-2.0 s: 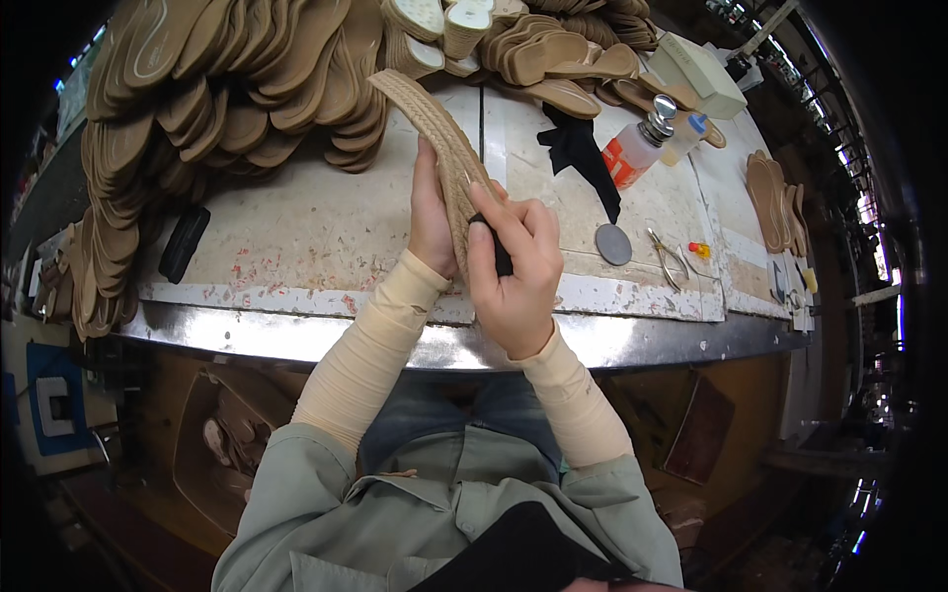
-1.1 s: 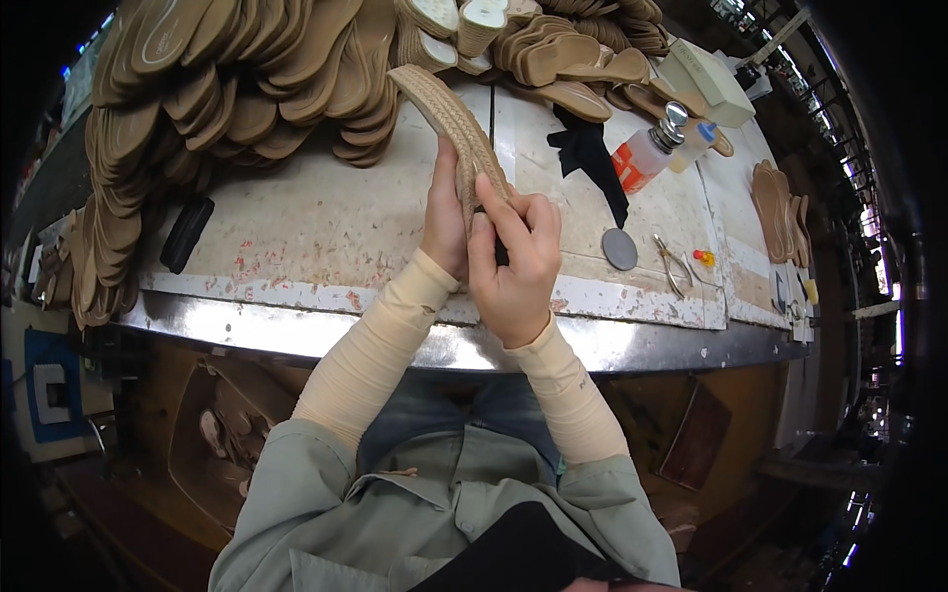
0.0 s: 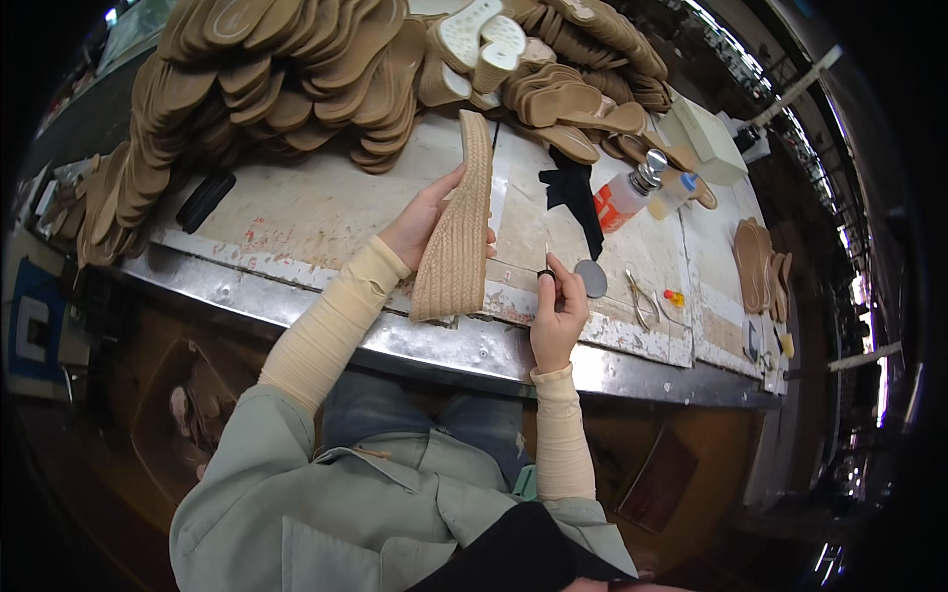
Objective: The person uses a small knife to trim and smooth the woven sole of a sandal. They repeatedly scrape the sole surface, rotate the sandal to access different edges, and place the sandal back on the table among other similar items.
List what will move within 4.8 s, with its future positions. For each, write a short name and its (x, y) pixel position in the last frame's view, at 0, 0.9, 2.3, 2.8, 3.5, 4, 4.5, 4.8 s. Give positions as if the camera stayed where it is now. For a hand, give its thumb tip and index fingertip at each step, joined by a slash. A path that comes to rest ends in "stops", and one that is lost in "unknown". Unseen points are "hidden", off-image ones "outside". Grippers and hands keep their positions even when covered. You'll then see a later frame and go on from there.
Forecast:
woven wedge sandal sole: (464, 225) (449, 226) (403, 222) (367, 253) (299, 241) (267, 232) stops
woven wedge sandal sole: (498, 55) (498, 55) (498, 55) (498, 55) (498, 55) (498, 55) (503, 40) (485, 33)
small black-handled awl knife: (547, 275) (536, 281) (542, 282) (537, 286) (536, 287) (532, 285) stops
left hand: (456, 163)/(490, 209) (427, 204)/(394, 162) (417, 249)/(384, 174) (291, 283)/(252, 211) (244, 283)/(200, 215) (311, 197)/(294, 110) (513, 72)/(496, 49) (459, 20)/(459, 30)
right hand: (546, 277)/(550, 255) (533, 279)/(535, 260) (535, 281)/(540, 264) (533, 284)/(537, 264) (531, 285)/(535, 266) (528, 284)/(536, 265) (522, 282)/(532, 264) (518, 280)/(528, 263)

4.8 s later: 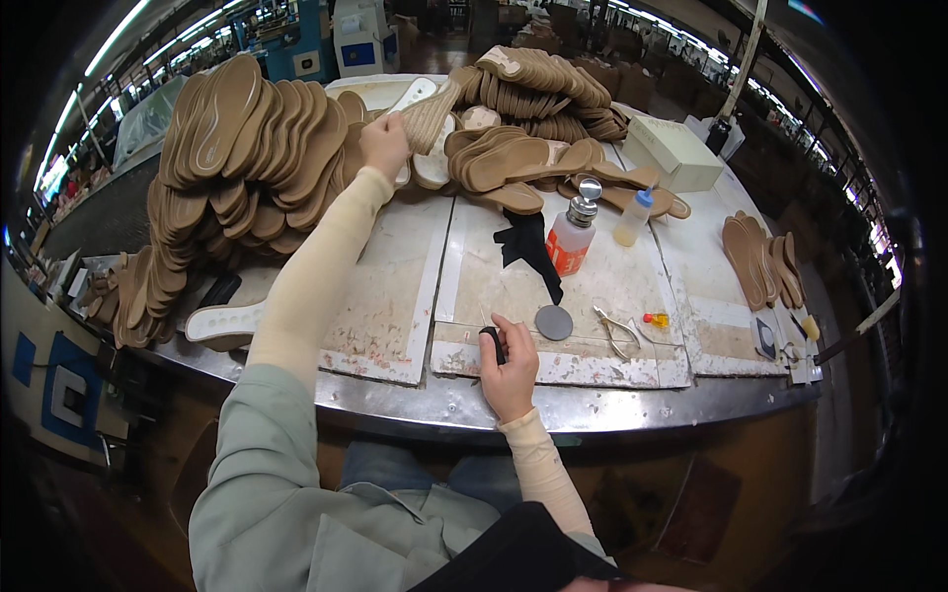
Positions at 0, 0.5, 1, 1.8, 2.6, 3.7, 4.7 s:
woven wedge sandal sole: (425, 118) (478, 309) (470, 316) (458, 308) stops
small black-handled awl knife: (493, 340) (530, 338) (535, 378) (459, 407) (462, 423) (459, 407) (458, 403)
left hand: (398, 114)/(404, 122) (437, 348)/(441, 326) (457, 247)/(436, 221) (464, 237)/(418, 205) (456, 237)/(403, 203) stops
right hand: (485, 337)/(494, 320) (524, 335)/(529, 321) (536, 374)/(540, 355) (456, 410)/(456, 382) (455, 417)/(456, 380) (457, 400)/(455, 374) (453, 399)/(453, 369)

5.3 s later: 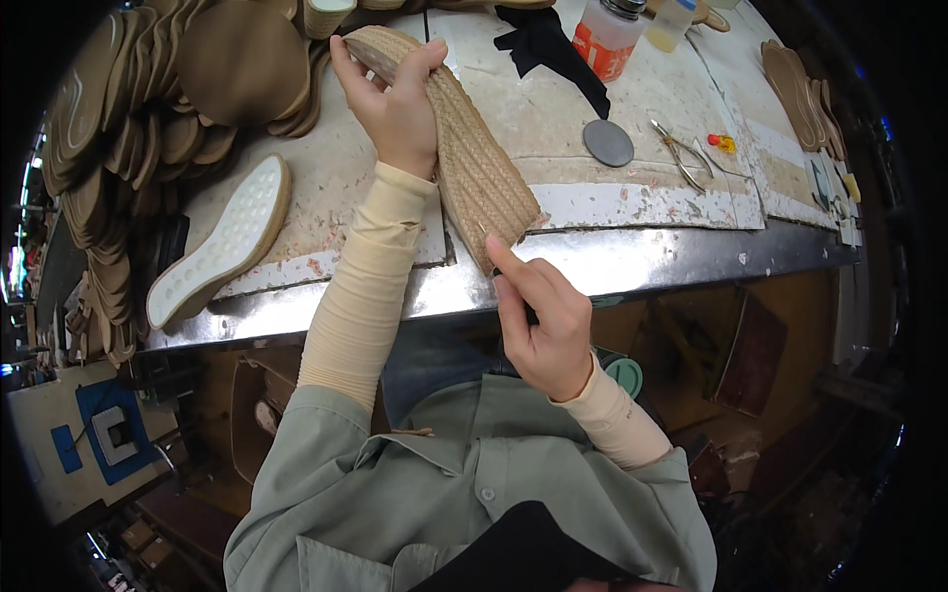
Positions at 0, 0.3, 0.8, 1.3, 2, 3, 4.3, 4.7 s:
small black-handled awl knife: (505, 287) (524, 292) (502, 272) (541, 264) (576, 200) (569, 149) stops
metal nippers: (680, 154) (680, 154) (680, 154) (680, 154) (680, 154) (676, 156) (502, 264) (680, 145)
left hand: (435, 51)/(350, 35) (436, 52)/(348, 39) (440, 52)/(348, 39) (442, 53)/(352, 38) (449, 57)/(352, 44) (467, 66)/(389, 37) (475, 68)/(393, 30) (459, 65)/(390, 36)
right hand: (502, 282)/(493, 236) (513, 285)/(500, 243) (494, 269)/(486, 224) (519, 259)/(530, 216) (543, 190)/(551, 178) (701, 166)/(681, 181) (524, 257)/(515, 294) (675, 156)/(675, 162)

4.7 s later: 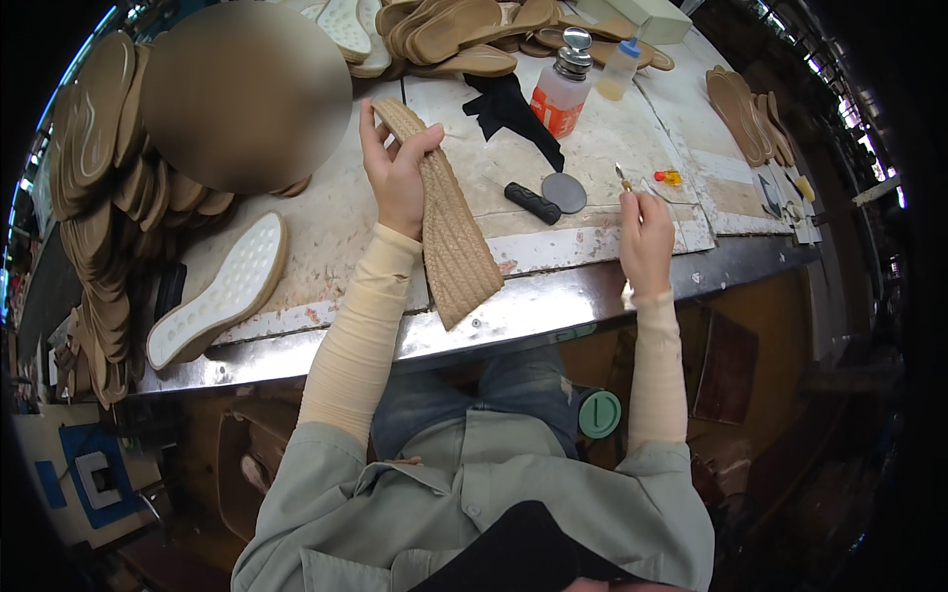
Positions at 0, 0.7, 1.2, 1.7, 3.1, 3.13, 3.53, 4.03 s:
woven wedge sandal sole: (449, 218) (445, 209) (436, 195) (436, 196) (493, 247) stops
small black-handled awl knife: (530, 203) (529, 199) (474, 285) (472, 295) (600, 233) (604, 233) (597, 207) (550, 203)
left hand: (435, 133)/(374, 104) (412, 127)/(350, 110) (394, 127)/(325, 119) (396, 127)/(323, 121) (505, 178)/(490, 143) (506, 189)/(492, 153) (484, 287)/(484, 232) (491, 261)/(485, 230)
right hand: (624, 197)/(625, 202) (524, 206)/(530, 186) (466, 294)/(460, 241) (466, 297)/(450, 245) (585, 231)/(594, 208) (593, 228)/(598, 208) (596, 200)/(579, 186) (525, 227)/(558, 159)

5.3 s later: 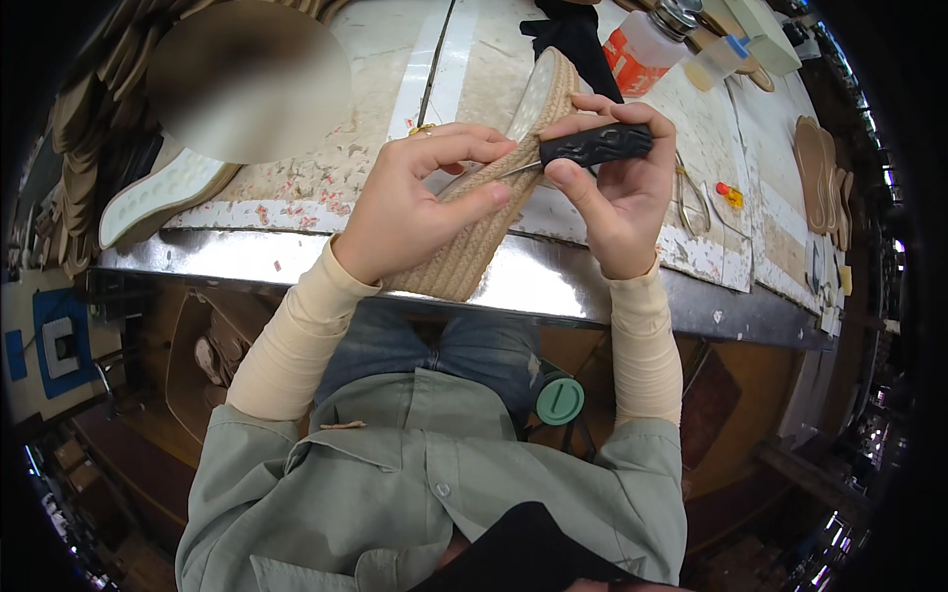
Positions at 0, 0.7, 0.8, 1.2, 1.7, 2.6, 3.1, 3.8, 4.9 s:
woven wedge sandal sole: (502, 181) (511, 176) (515, 173) (503, 178) (504, 186) (435, 77) (433, 88) (433, 102) (433, 108)
small black-handled awl knife: (590, 147) (610, 99) (617, 105) (606, 107) (655, 102) (639, 120) (519, 272) (497, 291) (502, 286)
left hand: (503, 195)/(511, 151) (521, 188)/(515, 142) (525, 183)/(516, 141) (522, 168)/(515, 151) (446, 229)/(503, 239) outside outside (250, 35)/outside (262, 27)/(483, 5)
right hand: (551, 169)/(610, 101) (583, 124)/(607, 61) (594, 126)/(613, 63) (587, 123)/(615, 67) (653, 97)/(667, 82) (648, 100)/(638, 80) (499, 262)/(496, 206) (477, 271)/(478, 216) (486, 269)/(477, 212)

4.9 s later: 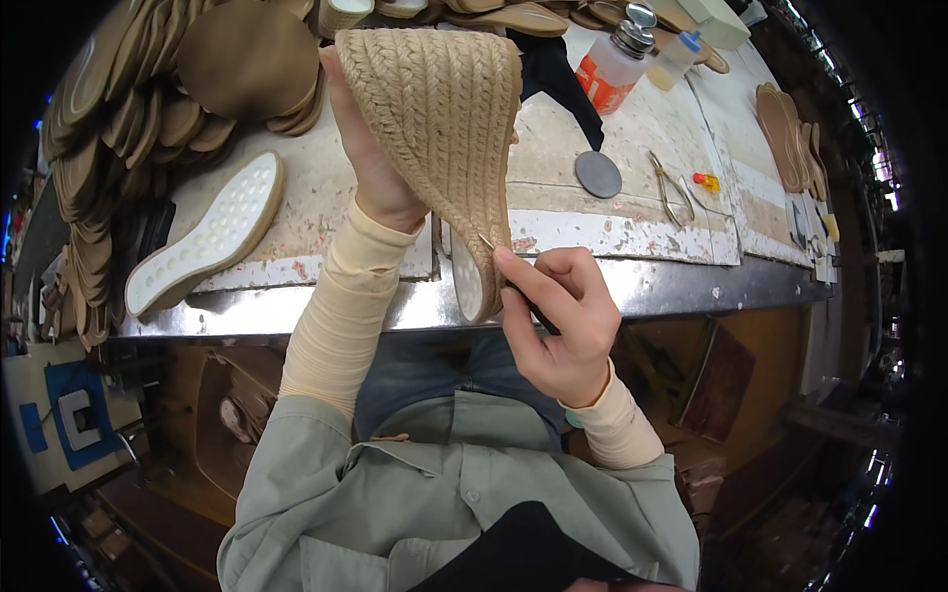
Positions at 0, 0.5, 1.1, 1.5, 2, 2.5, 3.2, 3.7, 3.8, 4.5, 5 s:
woven wedge sandal sole: (449, 160) (444, 159) (446, 155) (442, 158) (442, 157) (441, 156) (438, 154) (424, 153) (428, 154) (448, 166) (453, 164)
small black-handled awl knife: (533, 302) (526, 295) (527, 291) (528, 284) (528, 290) (523, 283) (521, 276) (543, 298) (581, 309) (534, 290) (530, 290)
left hand: (295, 98)/(474, 60) (287, 98)/(457, 48) (296, 83)/(466, 53) (304, 79)/(468, 50) (311, 76)/(472, 50) (303, 80)/(470, 50) (292, 81)/(457, 48) (288, 81)/(449, 47) (290, 84)/(452, 46) (319, 89)/(483, 66) (321, 84)/(485, 64)
right hand: (515, 291)/(505, 245) (507, 278)/(498, 235) (502, 280)/(489, 233) (509, 276)/(496, 226) (508, 275)/(494, 228) (505, 272)/(492, 223) (505, 264)/(490, 216) (528, 282)/(514, 240) (555, 296)/(551, 252) (506, 270)/(497, 228) (502, 265)/(490, 222)

